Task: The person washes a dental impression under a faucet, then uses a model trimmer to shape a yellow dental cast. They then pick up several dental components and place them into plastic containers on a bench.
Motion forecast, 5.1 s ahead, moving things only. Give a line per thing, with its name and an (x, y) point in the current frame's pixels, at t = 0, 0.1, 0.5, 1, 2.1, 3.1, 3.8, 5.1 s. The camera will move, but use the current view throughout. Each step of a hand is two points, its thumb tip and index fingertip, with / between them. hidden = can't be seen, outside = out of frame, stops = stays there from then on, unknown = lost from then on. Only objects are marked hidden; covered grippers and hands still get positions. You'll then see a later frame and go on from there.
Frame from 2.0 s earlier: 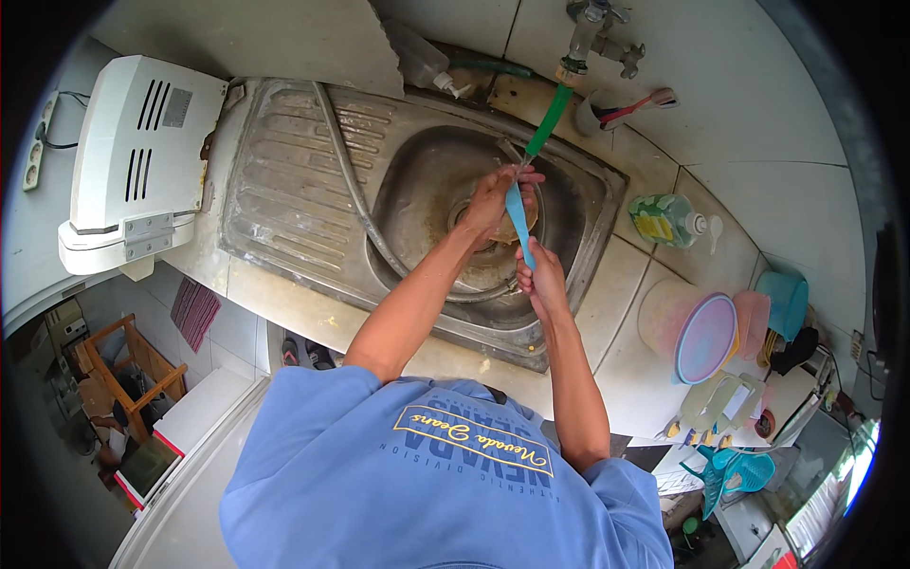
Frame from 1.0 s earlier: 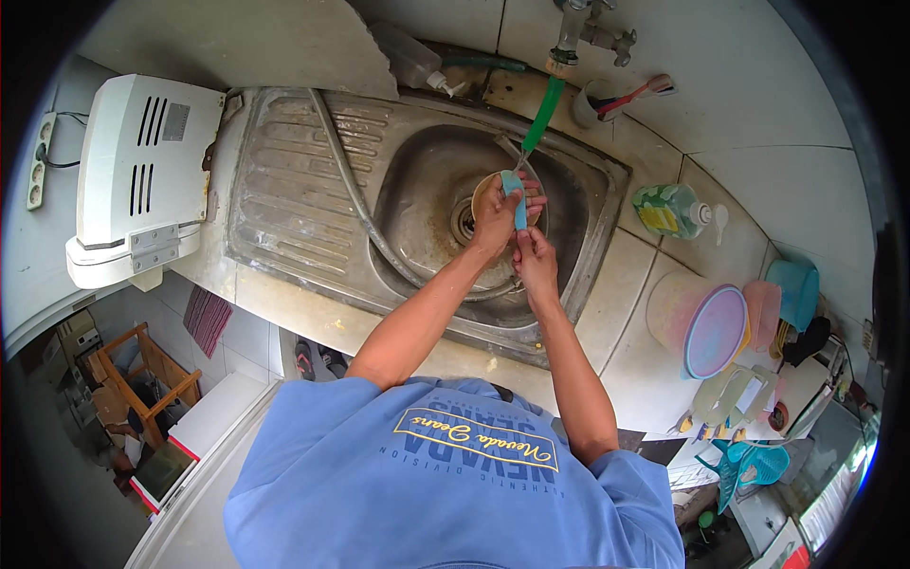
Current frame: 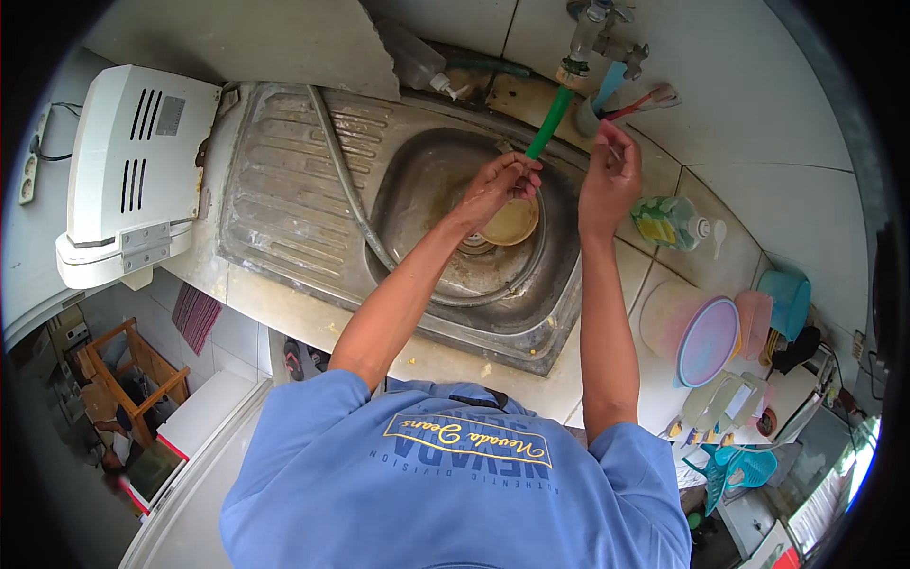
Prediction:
translucent orange mixing bowl: (509, 216) (509, 216) (509, 216) (511, 206) (484, 188) (491, 177) (470, 187) (487, 192)
left hand: (522, 158)/(533, 170) (515, 162)/(530, 169) (533, 110)/(543, 113) (466, 156)/(476, 151) (456, 166)/(485, 166) (466, 163)/(479, 163) (442, 161)/(470, 160) (458, 169)/(482, 172)
right hand: (600, 131)/(610, 120) (532, 148)/(530, 143) (554, 157)/(522, 154) (493, 233)/(487, 208) (485, 228)/(473, 197) (490, 193)/(477, 183) (477, 241)/(463, 206) (469, 242)/(461, 203)

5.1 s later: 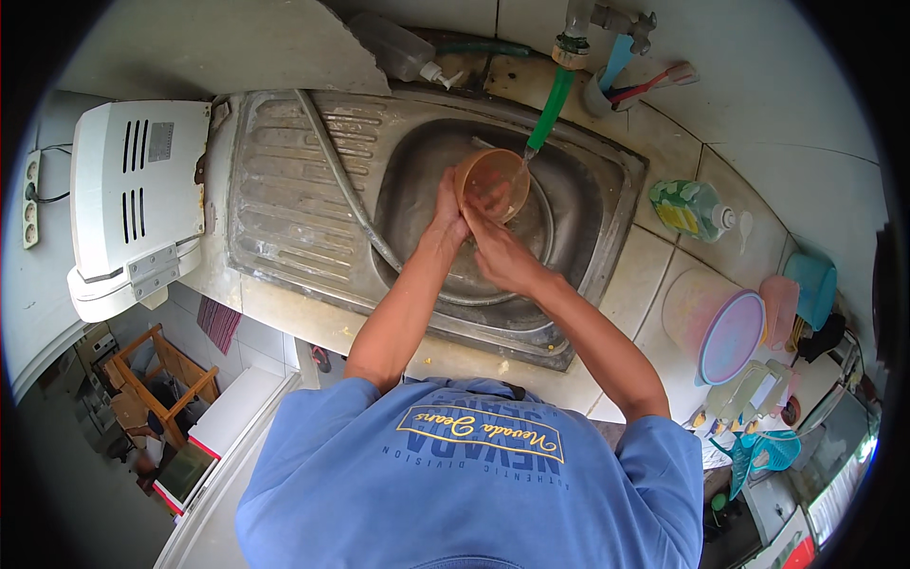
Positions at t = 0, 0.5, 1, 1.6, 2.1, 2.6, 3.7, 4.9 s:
translucent orange mixing bowl: (493, 184) (492, 178) (496, 161) (498, 178) (508, 197) (478, 174) (503, 91) (503, 91)
left hand: (462, 159)/(489, 159) (454, 167)/(487, 161) (455, 155)/(496, 150) (461, 166)/(494, 165) (474, 170)/(503, 168) (467, 153)/(447, 131) (466, 173)/(471, 160) (537, 131)/(510, 77)
right hand: (478, 236)/(466, 197) (484, 224)/(472, 182) (479, 192)/(470, 183) (495, 222)/(487, 204) (514, 233)/(500, 203) (521, 205)/(513, 187) (533, 220)/(536, 207) (544, 200)/(554, 188)

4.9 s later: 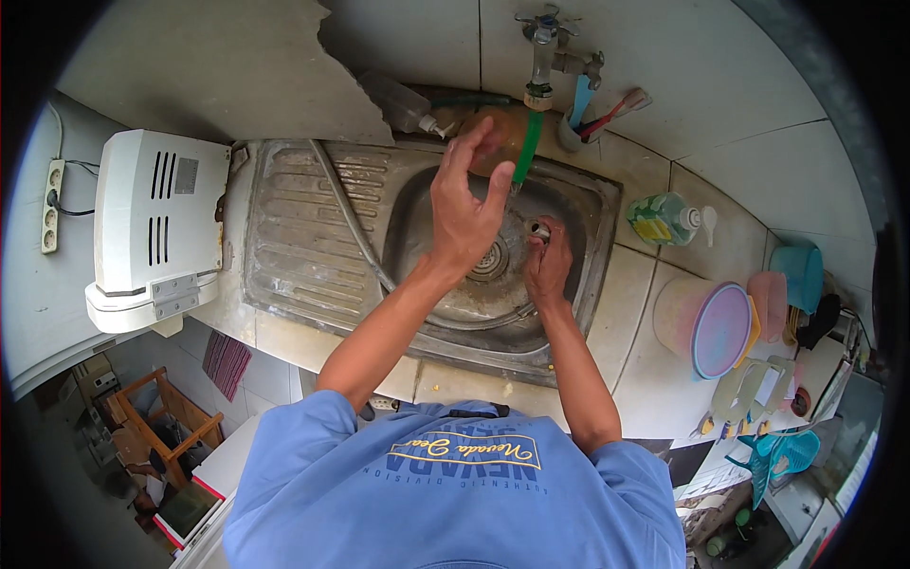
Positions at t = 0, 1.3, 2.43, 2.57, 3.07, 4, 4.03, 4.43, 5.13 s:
long gray hose: (380, 272) (365, 256) (357, 246) (365, 263) (407, 275) stops
short green faucet hose: (528, 148) (525, 146) (537, 132) (535, 140) (533, 137) (534, 146) stops
metal faucet handle: (546, 26) (546, 26) (546, 26) (546, 26) (535, 26) (557, 28) (556, 28) (583, 41) (583, 41)
left hand: (517, 164)/(493, 123) (542, 132)/(529, 127) (553, 121)/(539, 143) (544, 129)/(547, 144) (524, 164)/(522, 147) (196, 370)/(195, 356) (182, 368)/(181, 354) (59, 265)/(64, 251) (139, 212)/(151, 217)
right hand: (532, 230)/(540, 219) (518, 199)/(526, 194) (525, 192)/(515, 219) (528, 185)/(524, 191) (533, 15)/(578, 25) (543, 11)/(563, 9) (542, 14)/(562, 9) (595, 43)/(611, 13) (586, 436)/(594, 426)

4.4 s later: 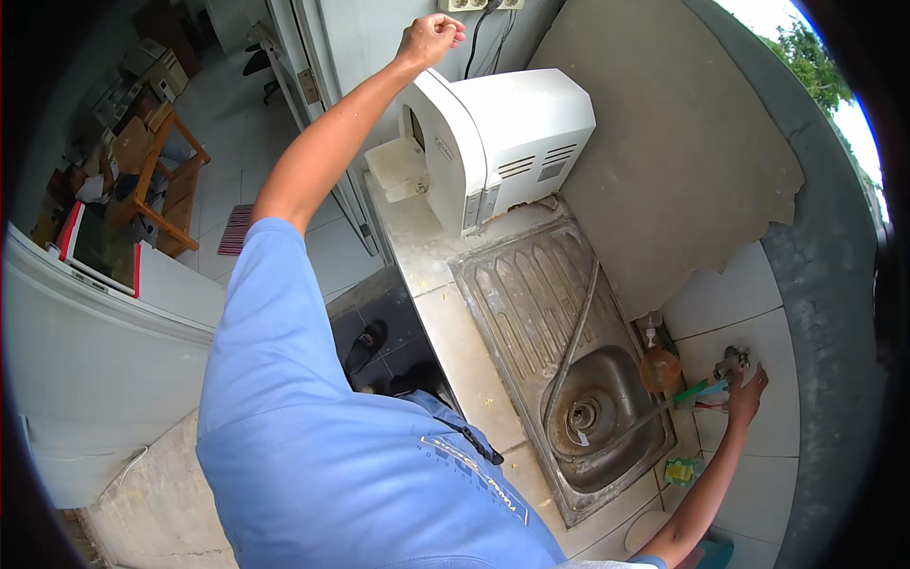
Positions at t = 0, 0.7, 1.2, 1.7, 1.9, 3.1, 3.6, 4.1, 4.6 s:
long gray hose: (553, 394) (553, 394) (553, 394) (553, 394) (553, 394) (553, 365) (554, 369) stops
left hand: (446, 29)/(456, 33) (454, 107)/(447, 121) (462, 112)/(455, 125) (461, 111)/(454, 123) (473, 47)/(466, 58) (738, 348)/(731, 332) (726, 349)/(724, 339) (735, 352)/(736, 329) (669, 385)/(671, 375)
right hand: (742, 365)/(756, 357) (571, 562)/(572, 560) (615, 472)/(618, 471) (624, 441)/(625, 441) (641, 429)/(644, 429) (646, 422)/(654, 420) (648, 422)/(655, 421) (643, 420)/(649, 420) (642, 399)/(641, 401)

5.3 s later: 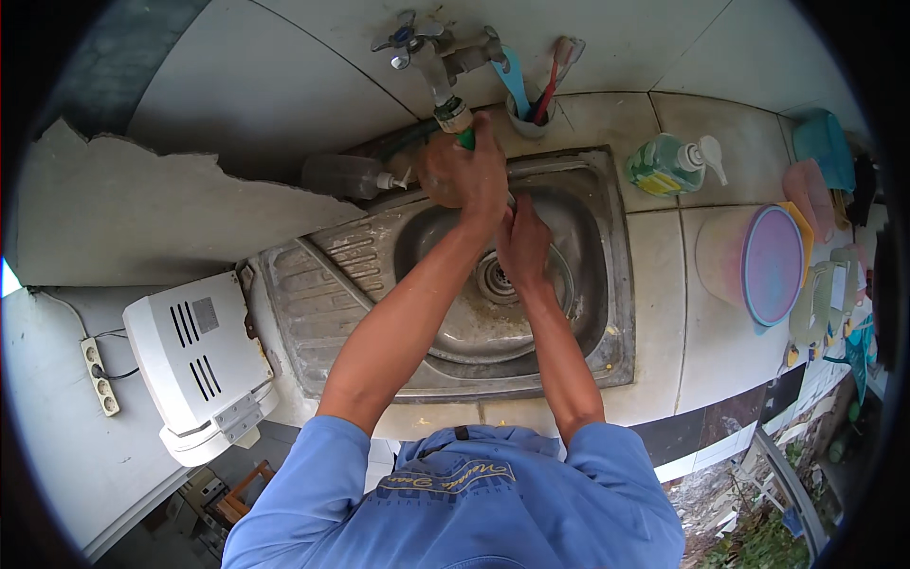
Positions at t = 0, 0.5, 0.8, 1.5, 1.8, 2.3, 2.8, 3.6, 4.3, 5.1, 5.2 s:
long gray hose: (431, 351) (417, 345) (412, 351) stops
short green faucet hose: (469, 144) (475, 144) (481, 162) stops
metal faucet handle: (409, 38) (409, 38) (409, 38) (432, 42) (441, 44) (426, 29) (455, 25) (425, 52) stops
left hand: (489, 112)/(488, 144) (496, 118)/(484, 154) (473, 170)/(467, 148) (468, 342)/(469, 337) (454, 352)/(458, 349) (456, 356)/(462, 342) (417, 396)/(418, 380) (395, 410)/(396, 395) (495, 413)/(512, 392) (611, 387)/(611, 363) (638, 378)/(639, 356)
right hand: (505, 204)/(510, 200) (501, 191)/(486, 218) (559, 164)/(541, 155) (420, 32)/(459, 13) (421, 39)/(459, 16) (424, 40)/(463, 18) (435, 8)/outside (442, 532)/(475, 483) (639, 459)/(650, 450) (767, 215)/(768, 209) (768, 217)/(768, 212)

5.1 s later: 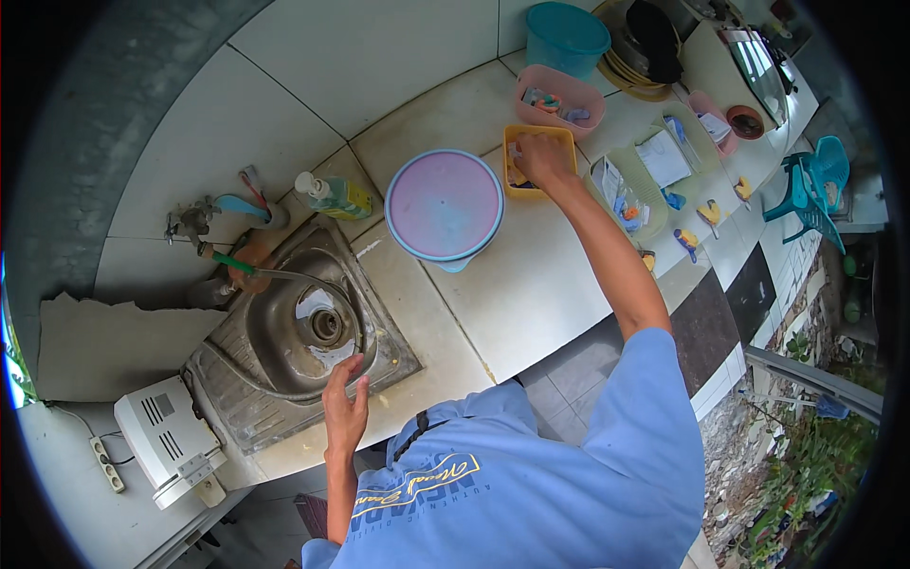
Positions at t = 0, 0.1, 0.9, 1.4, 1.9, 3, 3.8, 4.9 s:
yellow dental cast: (518, 159) (518, 157) (489, 284) (413, 343) (368, 375) (279, 548) (221, 494) (202, 473)
yellow dental cast: hidden hidden hidden hidden (547, 80) (253, 446) (232, 459) (232, 459)
left hand: (365, 372)/(360, 354) (375, 357)/(372, 340) (496, 270)/(503, 260) (414, 333)/(420, 322) (366, 371)/(366, 355) (276, 551)/(267, 547) (218, 498)/(215, 494) (196, 475)/(200, 471)
right hand: (521, 150)/(523, 145) (521, 151)/(523, 147) (557, 143)/(563, 139) (546, 111)/(569, 110) (568, 81)/(562, 76) (254, 441)/(250, 437) (222, 501)/(218, 489) (204, 479)/(204, 470)

